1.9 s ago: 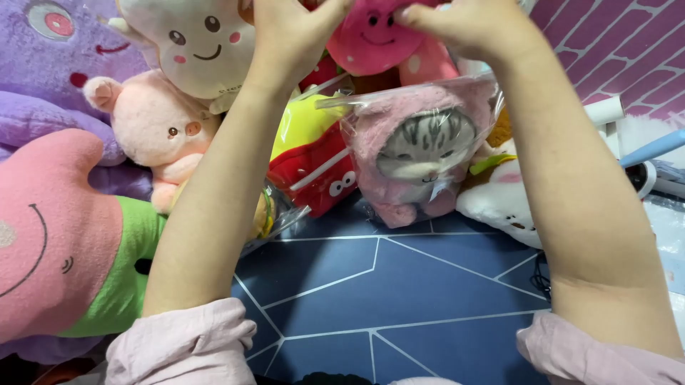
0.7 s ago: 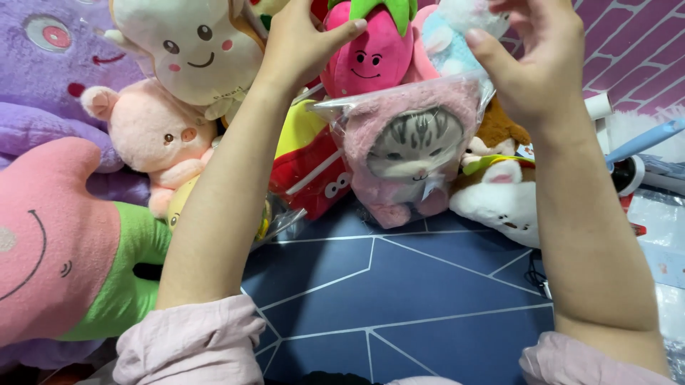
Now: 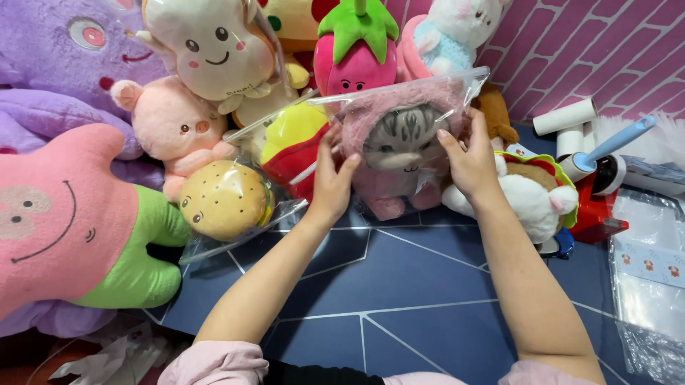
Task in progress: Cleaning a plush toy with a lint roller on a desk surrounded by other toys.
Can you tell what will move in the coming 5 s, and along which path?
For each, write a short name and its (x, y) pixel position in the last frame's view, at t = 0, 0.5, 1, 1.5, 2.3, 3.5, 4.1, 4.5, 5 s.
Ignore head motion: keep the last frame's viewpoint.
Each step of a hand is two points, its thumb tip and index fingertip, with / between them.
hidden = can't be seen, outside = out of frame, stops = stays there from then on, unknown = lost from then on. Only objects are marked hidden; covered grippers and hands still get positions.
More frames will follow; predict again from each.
pink strawberry plush: (355, 64) (355, 64) (355, 64) (354, 62) (356, 63) (336, 71) (322, 73) (325, 75) (339, 62)
bagged cat plush in pink hood: (400, 148) (345, 108) (239, 88) (180, 94) (151, 103) stops
bagged french fries plush: (293, 148) (293, 148) (293, 148) (293, 148) (293, 148) (293, 148) (293, 148) (321, 172) (312, 145)
left hand: (357, 150)/(337, 124) (299, 111)/(271, 84) (229, 84)/(129, 50) (173, 99)/(54, 73) (171, 124)/(152, 97) (237, 150)/(206, 106) (382, 265)/(381, 232) (339, 241)/(341, 222) (325, 208)/(308, 192)
right hand: (440, 130)/(455, 109) (379, 106)/(404, 55) (292, 89)/(296, 42) (326, 94)/(353, 53) (341, 91)/(371, 51) (339, 103)/(360, 58) (326, 102)/(356, 53) (337, 98)/(364, 75) (328, 93)/(378, 39)

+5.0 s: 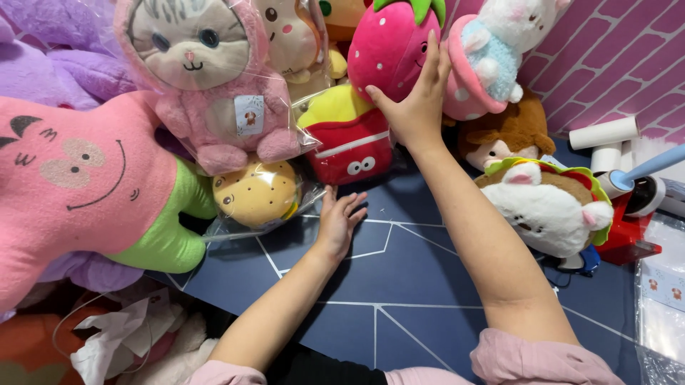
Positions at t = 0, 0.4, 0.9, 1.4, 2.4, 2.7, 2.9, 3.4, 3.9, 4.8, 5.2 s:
pink strawberry plush: (393, 51) (387, 40) (384, 49) (399, 37) (394, 54) (394, 54) (388, 74) (411, 74) (437, 160) (443, 155) (446, 158)
left hand: (353, 198)/(336, 181) (349, 184)/(336, 182) (356, 200)/(343, 193) (354, 196)/(340, 180) (364, 204)/(347, 188) (369, 208)/(351, 185) (370, 210)/(351, 185) (378, 209)/(379, 200) (400, 231)/(395, 194) (420, 202)/(400, 166) (361, 186)/(325, 158)
right hand: (372, 83)/(432, 32) (372, 55)/(387, 14) (369, 73)/(414, 25) (378, 65)/(404, 11) (429, 105)/(454, 73) (410, 124)/(447, 80) (374, 128)/(422, 64) (405, 104)/(452, 72) (443, 179)/(475, 156) (437, 200)/(471, 173) (367, 134)/(388, 112)

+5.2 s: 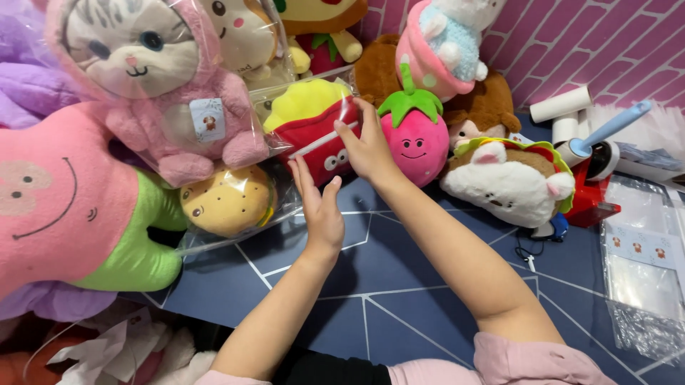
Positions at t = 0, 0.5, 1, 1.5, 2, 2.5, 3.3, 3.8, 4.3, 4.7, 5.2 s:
bagged french fries plush: (314, 128) (315, 123) (320, 144) (319, 135) (326, 149) (341, 192) (358, 235) (360, 253) stops
white bunny plush in pink cup: (444, 43) (444, 43) (444, 43) (444, 43) (444, 43) (444, 43) (444, 43) (444, 43) (444, 43) (447, 39) (398, 41)
left hand: (335, 178)/(296, 154) (320, 161)/(288, 147) (314, 177)/(291, 151) (314, 203)/(312, 162) (289, 185)/(305, 160) (288, 191)/(307, 193) (295, 203)/(307, 213) (301, 197)/(308, 205) (352, 151)/(360, 151) (428, 60)/(409, 33) (378, 79)/(330, 26)
right hand: (336, 126)/(354, 102) (318, 137)/(345, 108) (339, 148)/(349, 124) (342, 162)/(357, 131) (349, 168)/(362, 136) (362, 185)/(367, 158) (410, 231)/(405, 211) (424, 231)/(409, 216) (515, 84)/(507, 75) (477, 46)/(480, 45) (428, 61)/(441, 31)

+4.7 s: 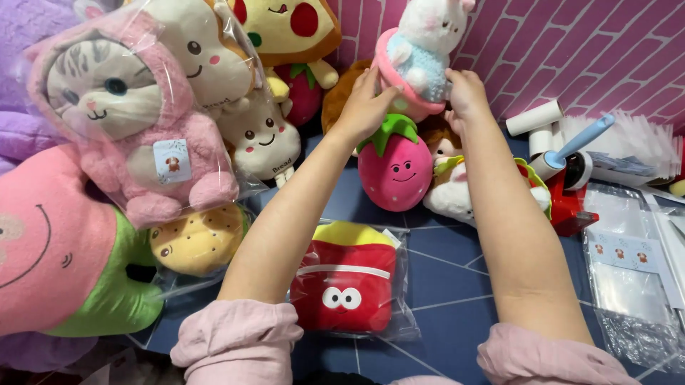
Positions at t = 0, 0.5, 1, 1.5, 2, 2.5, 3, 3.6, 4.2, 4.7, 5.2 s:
pink strawberry plush: (395, 166) (395, 166) (395, 166) (395, 166) (395, 166) (402, 171) (412, 100) (362, 47) (372, 49) (417, 73) (417, 73)
white bunny plush in pink cup: (417, 64) (367, 72) (313, 167) (311, 150) (311, 148) stops
left hand: (399, 86)/(380, 60) (349, 111)/(299, 62) (321, 207)/(271, 164) (307, 183)/(288, 144) (319, 179)/(290, 145) (399, 159)/(373, 129) (391, 137)/(383, 81) (349, 75)/(339, 26) (398, 101)/(374, 47) (331, 278)/(322, 247) (319, 293)/(308, 265)
right hand: (447, 69)/(451, 67) (397, 89)/(407, 61) (331, 205)/(334, 164) (323, 190)/(325, 153) (338, 196)/(341, 156) (402, 184)/(424, 144) (396, 147)/(453, 89) (355, 77)/(396, 29) (370, 87)/(415, 38) (403, 184)/(419, 143) (399, 125)/(418, 111)

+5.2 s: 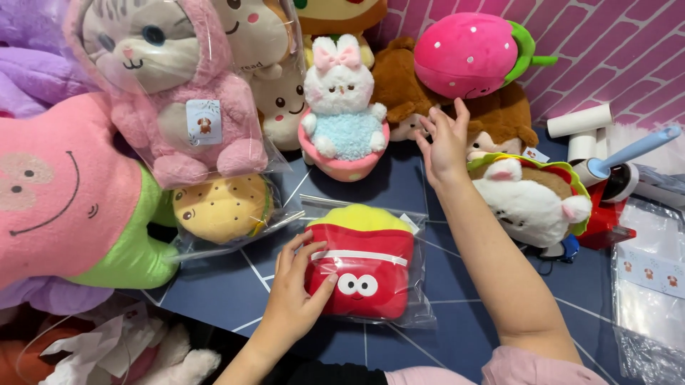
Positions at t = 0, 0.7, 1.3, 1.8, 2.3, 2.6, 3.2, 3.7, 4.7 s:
pink strawberry plush: (469, 56) (469, 56) (469, 56) (469, 56) (469, 56) (469, 56) (493, 40) (481, 47) (472, 46)
bagged french fries plush: (360, 263) (358, 262) (393, 203) outside (405, 13) (408, 18) (391, 23) stops
left hand: (334, 276)/(325, 246) (332, 279)/(306, 237) (363, 264)/(340, 217) (385, 26)/outside (388, 26)/outside (385, 29)/outside (461, 95)/(441, 35) (470, 80)/(437, 29) (438, 75)/(423, 35)
right hand: (435, 111)/(456, 99) (431, 244)/(434, 244) (442, 239)/(449, 200) outside unknown

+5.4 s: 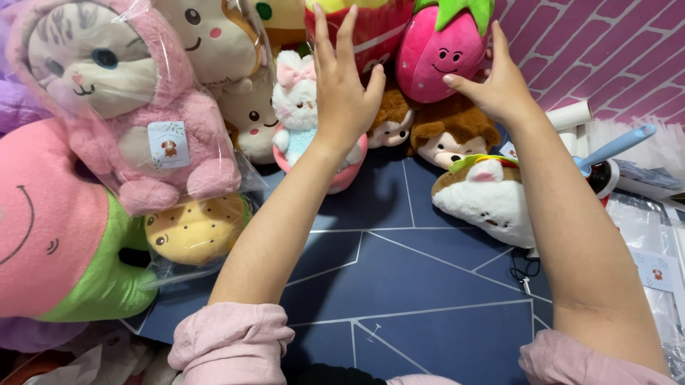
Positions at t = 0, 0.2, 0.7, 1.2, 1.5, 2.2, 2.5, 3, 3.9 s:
bagged cat plush in pink hood: (118, 103) (118, 103) (118, 103) (132, 105) (144, 101) (203, 106) (208, 106) (204, 112) (222, 112)
bagged burger plush: (197, 228) (197, 228) (197, 228) (197, 228) (197, 228) (197, 228) (199, 229) (198, 218) (190, 213)
left hand: (375, 68)/(353, 9) (388, 106)/(370, 50) (152, 233)/(91, 211) (170, 197)/(84, 169) (180, 191)/(112, 157) (202, 188)/(174, 155) (184, 200)/(158, 175) (241, 230)/(189, 194) (218, 216)/(215, 175)
right hand: (446, 78)/(497, 21) (460, 77)/(510, 25) (330, 158)/(333, 134) (218, 156)/(227, 107) (233, 151)/(233, 99) (259, 149)/(269, 101) (269, 147)/(284, 98) (274, 153)/(287, 105) (268, 145)/(277, 84)

